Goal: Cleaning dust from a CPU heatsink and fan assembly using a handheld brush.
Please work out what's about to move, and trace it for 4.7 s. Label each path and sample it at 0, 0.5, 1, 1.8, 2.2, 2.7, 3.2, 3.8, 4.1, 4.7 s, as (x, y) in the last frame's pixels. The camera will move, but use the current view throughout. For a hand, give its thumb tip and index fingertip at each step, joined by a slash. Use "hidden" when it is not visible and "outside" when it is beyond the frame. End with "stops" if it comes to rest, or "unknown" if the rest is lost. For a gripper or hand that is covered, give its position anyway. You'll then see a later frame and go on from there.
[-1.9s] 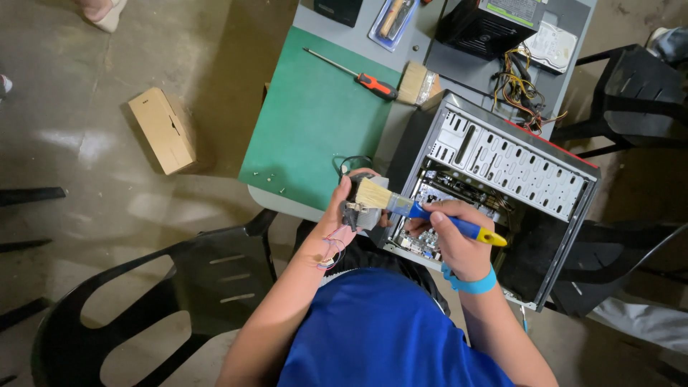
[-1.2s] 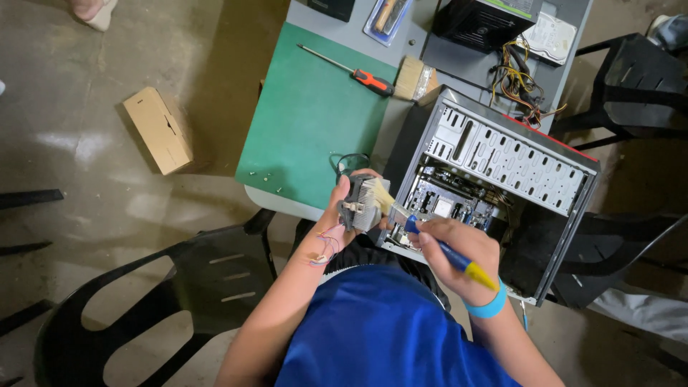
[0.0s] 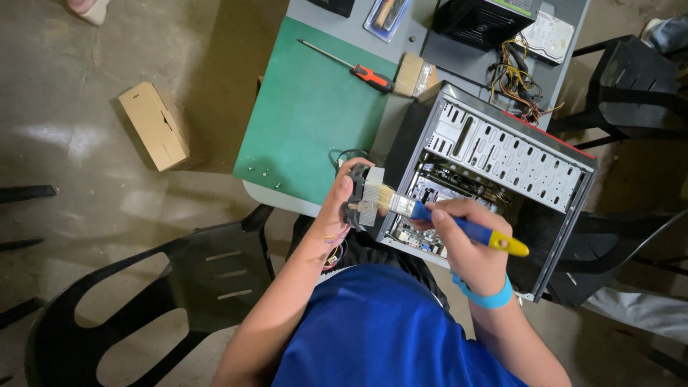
brush with blue and yellow handle: (445, 220) (443, 204) (441, 213) (435, 209) (436, 224) (444, 205) (442, 220) (456, 224) (435, 227) (456, 221)
left hand: (346, 177)/(372, 164) (339, 173)/(368, 164) (336, 170)/(375, 165) (350, 174)/(378, 164) (342, 173)/(379, 170) (348, 176)/(377, 164) (342, 169)/(375, 165) (342, 169)/(373, 167) (343, 169)/(377, 165) (368, 181)/(385, 177)
right hand: (435, 211)/(428, 210) (447, 201)/(440, 200) (436, 209)/(432, 208) (440, 208)/(432, 206) (427, 222)/(430, 218) (461, 202)/(447, 204) (429, 216)/(426, 213) (469, 220)/(457, 219) (432, 225)/(426, 220) (452, 214)/(443, 219)

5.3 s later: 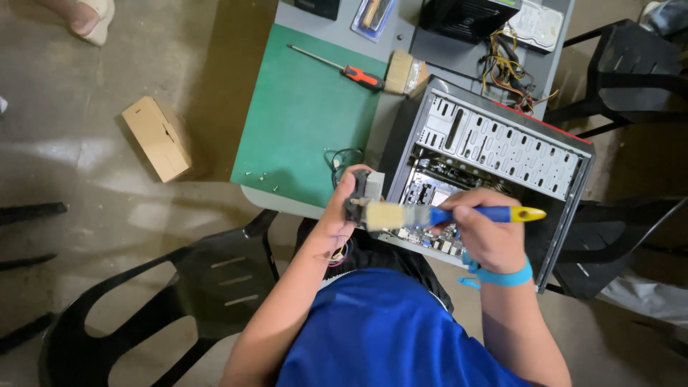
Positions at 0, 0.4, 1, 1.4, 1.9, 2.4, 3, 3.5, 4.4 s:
brush with blue and yellow handle: (454, 216) (422, 208) (428, 217) (448, 205) (448, 221) (443, 205) (452, 212) (453, 212) (453, 204)
left hand: (349, 174)/(372, 172) (337, 164)/(372, 168) (343, 169)/(378, 172) (337, 160)/(378, 166) (346, 172)/(367, 165) (335, 162)/(374, 167) (341, 166)/(365, 161) (349, 164)/(373, 159) (350, 153)/(381, 157)
right hand: (456, 212)/(447, 209) (423, 205)/(417, 201) (423, 213)/(413, 216) (453, 202)/(443, 200) (433, 214)/(432, 216) (448, 205)/(445, 196) (471, 217)/(455, 201) (456, 213)/(443, 204) (456, 207)/(443, 198)

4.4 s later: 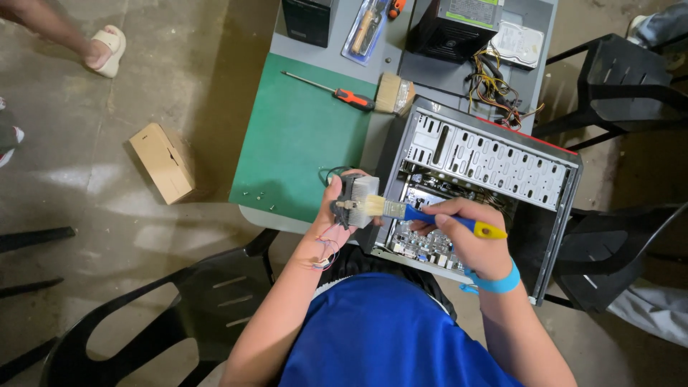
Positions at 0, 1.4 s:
right hand: (437, 219)/(425, 211) (459, 216)/(446, 213)

